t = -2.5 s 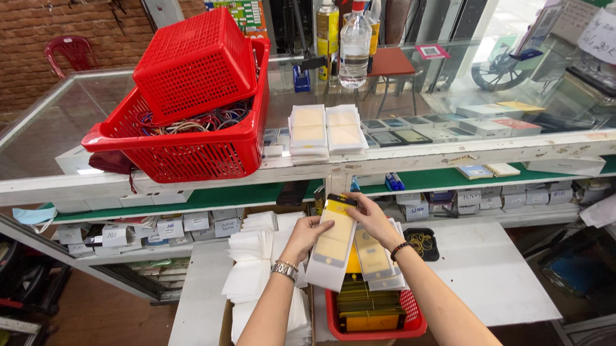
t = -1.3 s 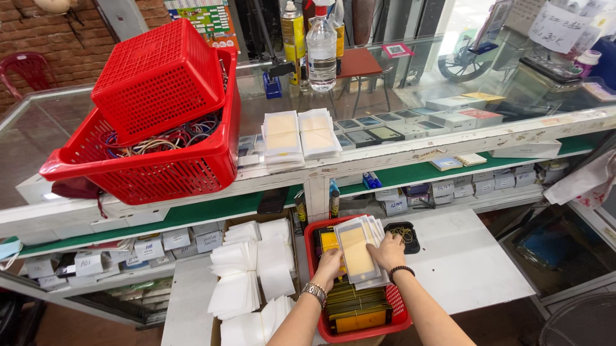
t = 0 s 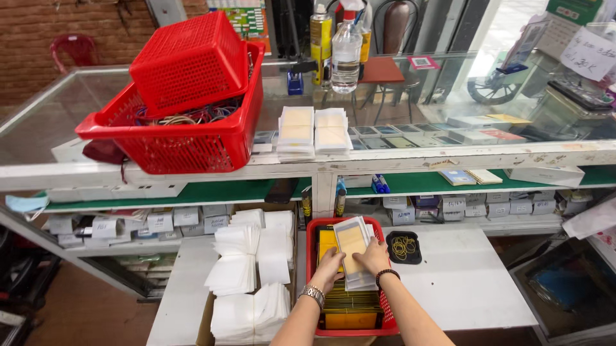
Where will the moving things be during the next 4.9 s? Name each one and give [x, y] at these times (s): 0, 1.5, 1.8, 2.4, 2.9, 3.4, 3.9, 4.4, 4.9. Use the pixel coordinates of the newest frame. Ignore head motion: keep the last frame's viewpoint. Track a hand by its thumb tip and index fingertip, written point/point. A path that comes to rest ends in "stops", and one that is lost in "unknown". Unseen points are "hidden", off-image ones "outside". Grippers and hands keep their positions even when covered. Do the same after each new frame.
stack of sleeved phone glass panels: [355, 252] [338, 232] [336, 234] [340, 235] [341, 231] [335, 242] [350, 239] [351, 238] [362, 239]
phone glass panel in white sleeve: [353, 249] hidden hidden hidden [339, 233] [332, 241] [345, 242] [345, 241] [356, 242]
left hand: [349, 249]/[340, 242] [346, 239]/[335, 215] [345, 237]/[330, 215] [339, 244]/[327, 221] [344, 229]/[332, 211] [335, 224]/[330, 220] [350, 224]/[348, 224] [353, 222]/[352, 226] [364, 223]/[362, 228]
right hand: [348, 252]/[372, 231] [347, 217]/[343, 214] [348, 218]/[340, 211] [349, 240]/[349, 218] [348, 231]/[349, 218] [342, 248]/[341, 237] [403, 237]/[402, 232] [398, 237]/[402, 235] [407, 232]/[409, 232]

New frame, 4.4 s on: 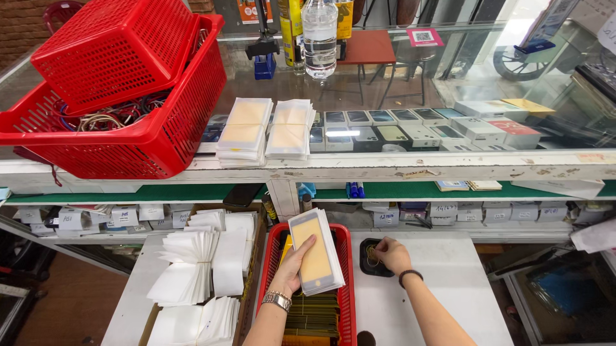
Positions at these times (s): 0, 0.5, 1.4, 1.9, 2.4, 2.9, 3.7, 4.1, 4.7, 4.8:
stack of sleeved phone glass panels: [315, 252] [327, 253] [338, 256] [327, 251] [307, 264] [301, 241] [284, 118] stops
phone glass panel in white sleeve: [312, 252] [324, 253] [335, 256] [323, 251] [305, 264] [301, 241] [284, 117] stops
yellow rubber band: [372, 254] [380, 254] [374, 252] [345, 253] [310, 255] [301, 245] [284, 114] stops
bundle of yellow and black phone glass panels: [287, 250] [287, 250] [287, 250] [287, 250] [287, 250] [287, 250] [287, 250] [291, 262] [289, 264] [294, 263]
left hand: [313, 238]/[317, 237] [326, 240]/[328, 241] [339, 241]/[344, 241] [320, 236]/[334, 234] [318, 259]/[314, 233] [301, 231]/[298, 220] [266, 222]/[271, 218] [283, 243]/[276, 231] [294, 262]/[303, 248] [297, 263]/[306, 247]
right hand: [371, 250]/[377, 248] [380, 246]/[383, 246] [374, 246]/[374, 246] [348, 232]/[342, 238] [324, 209]/[313, 209] [317, 235]/[318, 222] [287, 124]/[303, 108] [299, 235]/[306, 235] [288, 256]/[295, 247] [289, 257]/[296, 252]

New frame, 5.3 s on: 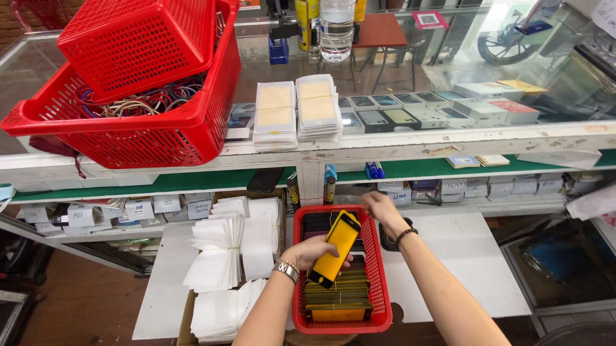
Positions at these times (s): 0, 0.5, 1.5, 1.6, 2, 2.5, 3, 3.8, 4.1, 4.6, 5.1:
bundle of yellow and black phone glass panels: [335, 249] [317, 235] [295, 235] [294, 234] [302, 239] [306, 232] [308, 230] [314, 238] [342, 242] [328, 241] [330, 245]
left hand: [337, 252]/[348, 243] [302, 209]/[332, 222] [280, 208]/[311, 219] [280, 207]/[311, 218] [295, 215]/[318, 225] [309, 215]/[323, 221] [314, 213]/[321, 212] [315, 217]/[322, 217] [303, 221]/[299, 213] [265, 235]/[257, 227] [259, 248]/[234, 226]
right hand: [359, 195]/[356, 201] [371, 205]/[380, 201] [317, 217]/[312, 222] [318, 217]/[311, 222] [325, 225]/[321, 225] [330, 218]/[326, 218] [321, 222]/[322, 218] [321, 237]/[324, 225] [343, 241]/[351, 229] [330, 241]/[350, 225] [330, 240]/[347, 226]

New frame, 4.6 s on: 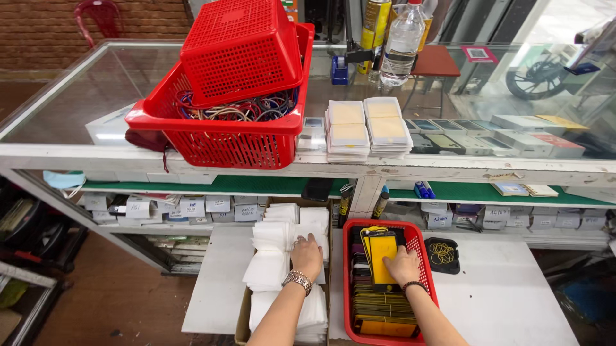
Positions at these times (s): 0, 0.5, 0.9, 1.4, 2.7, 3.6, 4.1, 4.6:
bundle of yellow and black phone glass panels: [381, 256] [386, 259] [391, 268] [391, 268] [391, 268] [386, 263] [380, 261] [380, 273]
yellow and black phone glass panel: [383, 258] [387, 260] [388, 245] [415, 235] [384, 251] [416, 261] stops
translucent white sleeve: hidden [317, 234] [318, 238] [367, 256] [381, 263] [417, 264] stops
left hand: [321, 244]/[312, 235] [317, 256]/[295, 231] [321, 233]/[288, 210] [369, 233]/[370, 236] [373, 232]/[377, 235] [380, 249]/[359, 237] [377, 252]/[366, 248] [321, 238]/[308, 233]
right hand: [381, 256]/[400, 243] [383, 255]/[399, 243] [387, 238]/[382, 231] [417, 230]/[415, 217] [390, 221]/[383, 209] [418, 246]/[427, 228] [403, 253]/[418, 230] [365, 252]/[370, 237]

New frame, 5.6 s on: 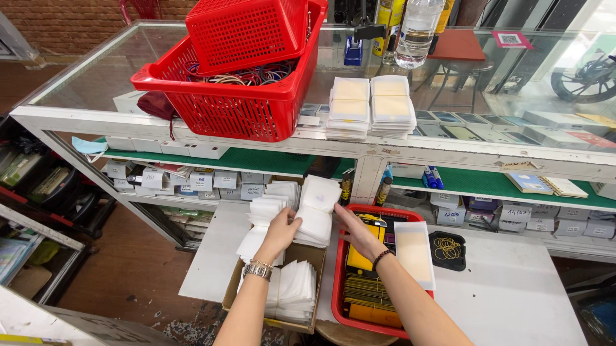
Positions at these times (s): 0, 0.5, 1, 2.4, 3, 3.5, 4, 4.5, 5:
bundle of white sleeves: [317, 210] [356, 208] [385, 220] [371, 223] [391, 243] [353, 223] [318, 217] [318, 226] [319, 230]
yellow and black phone glass panel: hidden hidden hidden hidden hidden [382, 268] [382, 268] [380, 267] [388, 246]
translucent white sleeve: hidden hidden hidden hidden hidden hidden hidden [315, 216] [319, 191]
left hand: [303, 217]/[299, 215] [355, 219]/[337, 205] [380, 236]/[361, 205] [367, 234]/[356, 203] [386, 255]/[380, 215] [349, 219]/[348, 218] [322, 216]/[307, 204] [317, 223]/[300, 208] [322, 199]/[319, 201]
right hand: [334, 208]/[338, 205] [373, 212]/[385, 202] [382, 230]/[388, 226] [376, 237]/[377, 239] [454, 175]/[445, 174] [443, 244]/[449, 247] [372, 218]/[368, 214] [368, 254]/[395, 241] [388, 232]/[388, 225]

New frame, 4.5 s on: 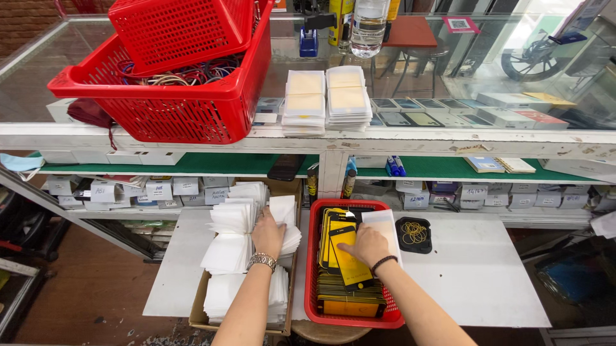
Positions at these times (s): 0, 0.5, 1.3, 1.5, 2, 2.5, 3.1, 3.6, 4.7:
yellow and black phone glass panel: [350, 257] [356, 235] [393, 181] [382, 185] [344, 233] [381, 235] [375, 242] stops
translucent white sleeve: [282, 213] [285, 188] [348, 237] [344, 242] [343, 235] [381, 235] [375, 241] stops
yellow and black phone glass panel: hidden hidden hidden hidden hidden [340, 243] [340, 243] [340, 243] [346, 210]
translucent white sleeve: hidden hidden hidden hidden hidden hidden [278, 223] [278, 223] [319, 227]
left hand: [284, 220]/[266, 207] [286, 195]/[284, 198] [352, 220]/[352, 219] [341, 212]/[345, 217] [341, 199]/[343, 204] [303, 200]/[299, 197] [290, 229]/[263, 206] [286, 241]/[268, 216] [316, 207]/[318, 209]
right hand: [337, 245]/[364, 229] [355, 221]/[354, 215] [401, 179]/[404, 167] [387, 181]/[389, 170] [353, 198]/[349, 184] [384, 222]/[383, 211] [337, 240]/[358, 217] [332, 248]/[353, 215] [352, 210]/[352, 195]

